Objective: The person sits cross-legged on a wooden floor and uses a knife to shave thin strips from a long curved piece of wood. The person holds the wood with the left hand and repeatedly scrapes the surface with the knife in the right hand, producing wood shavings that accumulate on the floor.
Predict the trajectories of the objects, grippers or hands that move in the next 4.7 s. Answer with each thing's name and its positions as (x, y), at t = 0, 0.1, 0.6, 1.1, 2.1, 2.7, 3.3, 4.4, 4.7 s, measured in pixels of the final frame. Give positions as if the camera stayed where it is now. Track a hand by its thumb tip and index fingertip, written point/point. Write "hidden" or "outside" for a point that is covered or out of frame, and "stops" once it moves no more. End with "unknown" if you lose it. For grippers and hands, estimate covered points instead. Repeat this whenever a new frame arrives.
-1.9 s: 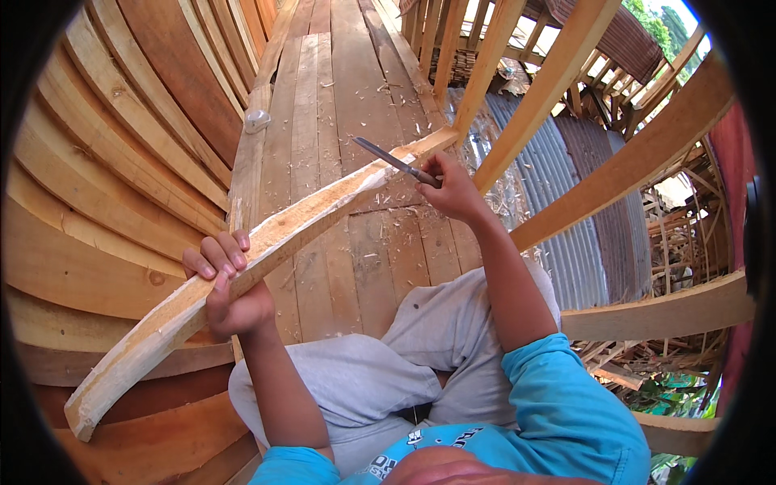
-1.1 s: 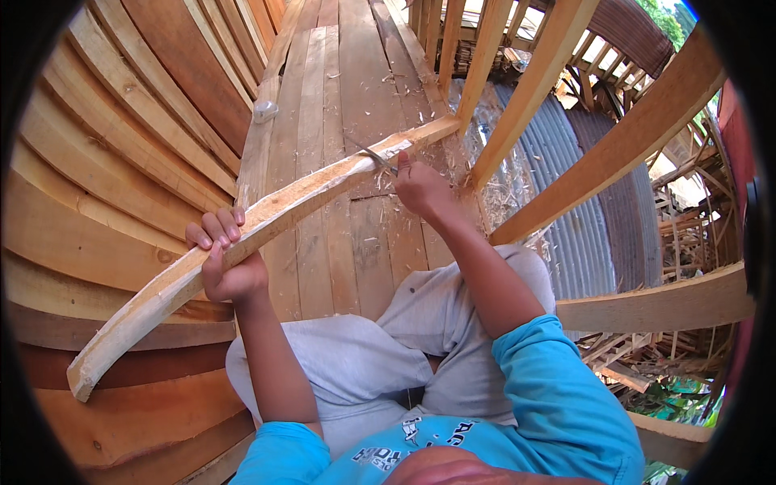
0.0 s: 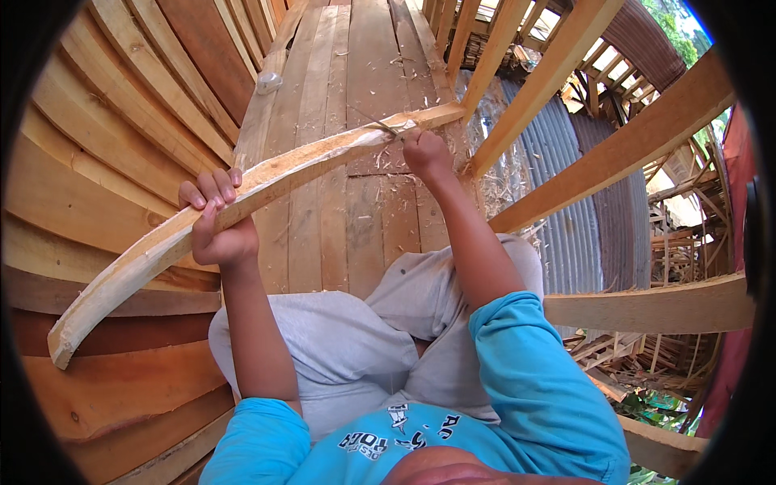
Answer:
knife: (390, 131) (387, 133) (349, 149) (348, 147) (390, 130) (386, 132) (378, 131) (389, 130) (386, 129)
right hand: (413, 127)/(414, 145) (409, 136)/(408, 157) (378, 144)/(385, 165) (382, 141)/(387, 162) (415, 127)/(416, 147) (408, 131)/(410, 154) (393, 140)/(403, 160) stops

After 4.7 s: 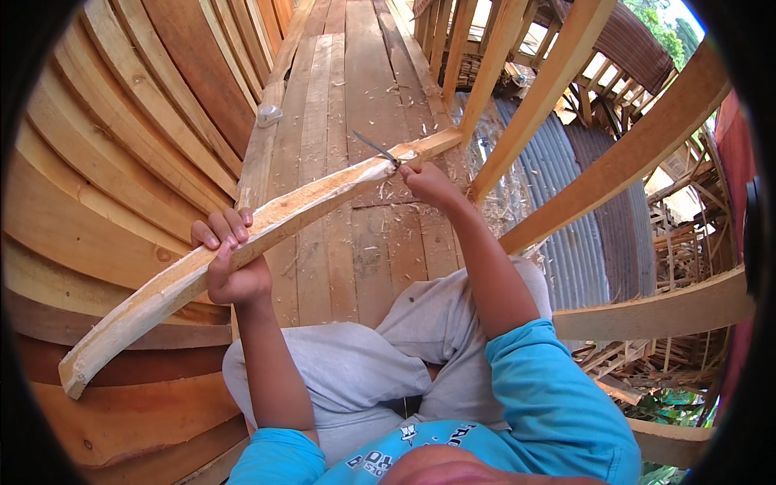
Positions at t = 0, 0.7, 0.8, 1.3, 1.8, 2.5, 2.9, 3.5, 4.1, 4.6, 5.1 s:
long curved piece of wood: (273, 221) (267, 222) (269, 220) (270, 220) (275, 217) (275, 216) (275, 219) (268, 220) (263, 225) (267, 222) (290, 208)
knife: (392, 158) (409, 147) (432, 133) (408, 150) (403, 151) (402, 158) (440, 134) (427, 129) (421, 152) (383, 169) (361, 176)
right hand: (400, 168)/(407, 185) (423, 155)/(433, 162) (440, 143)/(443, 156) (426, 152)/(416, 170) (423, 152)/(415, 175) (405, 157)/(417, 182) (446, 138)/(454, 158) (440, 140)/(443, 136) (424, 169)/(428, 163) (394, 184)/(396, 198) (399, 173)/(396, 186)

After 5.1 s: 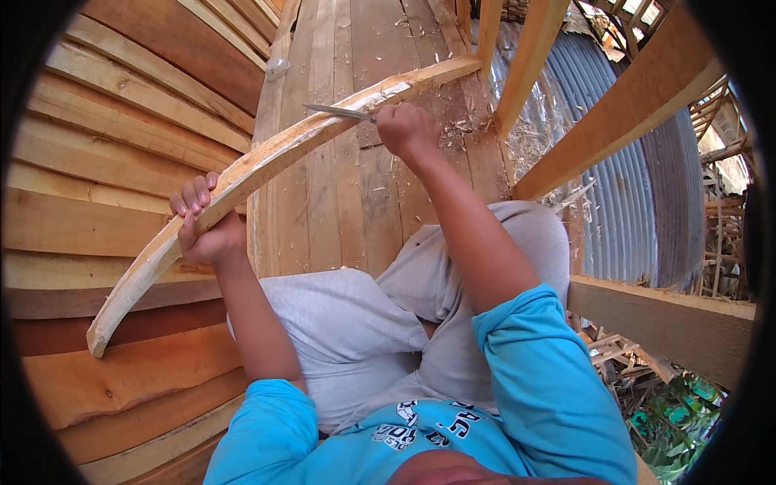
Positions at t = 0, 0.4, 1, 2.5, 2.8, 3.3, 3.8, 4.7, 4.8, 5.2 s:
long curved piece of wood: (261, 161) (260, 159) (253, 168) (243, 171) (235, 178) (238, 175) (232, 180) (228, 185) stops
knife: (354, 114) (379, 98) (349, 110) (423, 86) (356, 110) (394, 92) (390, 99) (398, 97) (391, 95) (419, 64)
left hand: (190, 217)/(185, 216) (192, 216)/(184, 212) (195, 216)/(187, 212) (200, 214)/(192, 208) (198, 219)/(189, 213) (199, 215)/(191, 208) (200, 217)/(190, 209) (205, 212)/(194, 207) (205, 212)/(195, 206) (206, 204)/(195, 200)
right hand: (394, 106)/(398, 121) (417, 96)/(420, 110) (418, 94)/(417, 116) (428, 86)/(428, 113) (387, 98)/(399, 124) (412, 92)/(418, 119) (410, 98)/(421, 120) (406, 100)/(413, 128) (397, 101)/(404, 126) (433, 79)/(437, 88)

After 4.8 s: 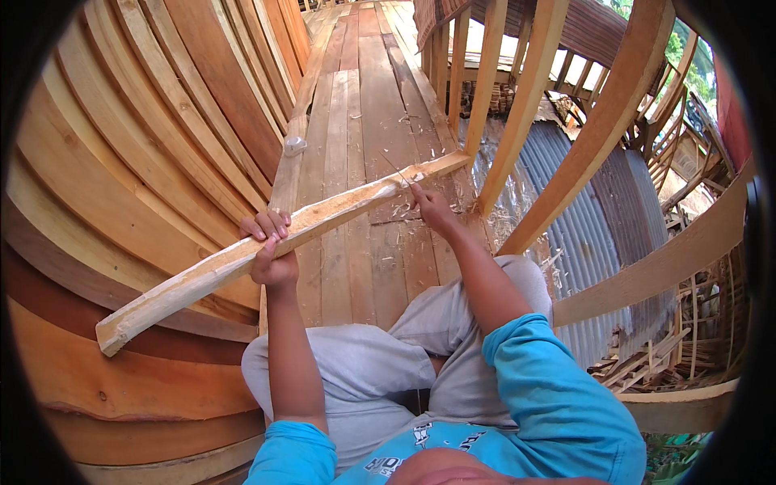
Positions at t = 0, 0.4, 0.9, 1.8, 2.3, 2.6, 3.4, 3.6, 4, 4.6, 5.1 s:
knife: (406, 181) (430, 158) (419, 167) (421, 173) (470, 141) (431, 154) (399, 181) (391, 178) (372, 190) (395, 181) (395, 180)
right hand: (411, 186)/(413, 207) (440, 170)/(441, 177) (425, 175)/(425, 199) (418, 166)/(434, 190) (452, 162)/(464, 171) (427, 167)/(437, 180) (407, 194)/(412, 208) (402, 188)/(407, 203) (385, 200)/(391, 216) (403, 189)/(406, 201) (401, 194)/(409, 205)

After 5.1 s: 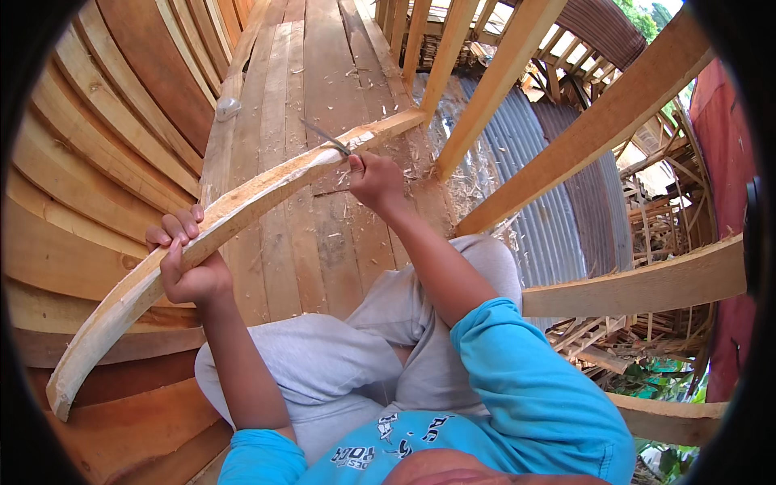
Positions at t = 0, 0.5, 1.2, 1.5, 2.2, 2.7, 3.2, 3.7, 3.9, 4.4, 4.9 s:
long curved piece of wood: (234, 209) (225, 217) (227, 218) (225, 220) (199, 239) (199, 239) (199, 239) (199, 239) (207, 229) (216, 218) (215, 226)
knife: (339, 145) (346, 138) (338, 145) (331, 152) (342, 145) (358, 144) (363, 143) (346, 143) (342, 141) (329, 146) (338, 152)
left hand: (177, 246)/(165, 241) (178, 250)/(164, 246) (179, 251)/(167, 246) (179, 251)/(167, 244) (136, 337)/(210, 368) (114, 415)/(195, 428) (120, 419)/(197, 444) (226, 275)/(209, 211) (165, 283)/(147, 239) (177, 265)/(159, 257) (183, 268)/(166, 257)
right hand: (347, 162)/(356, 175) (351, 158)/(355, 173) (343, 163)/(347, 178) (340, 168)/(350, 183) (351, 155)/(359, 169) (361, 150)/(374, 166) (365, 150)/(378, 166) (354, 152)/(363, 171) (351, 153)/(360, 174) (346, 157)/(357, 171) (347, 167)/(359, 186)

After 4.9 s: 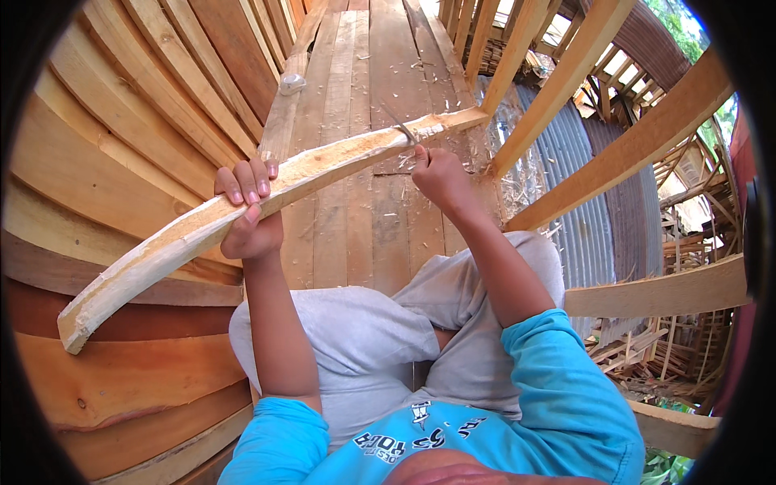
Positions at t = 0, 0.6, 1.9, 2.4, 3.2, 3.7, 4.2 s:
knife: (409, 135) (431, 124) (429, 126) (433, 129) (445, 127) (412, 129) (421, 124)
left hand: (254, 212)/(235, 200) (253, 212)/(235, 199) (252, 213)/(233, 199) (249, 216)/(229, 198) (250, 211)/(231, 195) (238, 191)/(221, 186) (236, 181)/(223, 185)
right hand: (417, 149)/(424, 170) (441, 136)/(444, 156) (437, 138)/(443, 151) (433, 146)/(439, 154) (446, 144)/(447, 156) (432, 133)/(429, 155) (409, 128)/(419, 151)

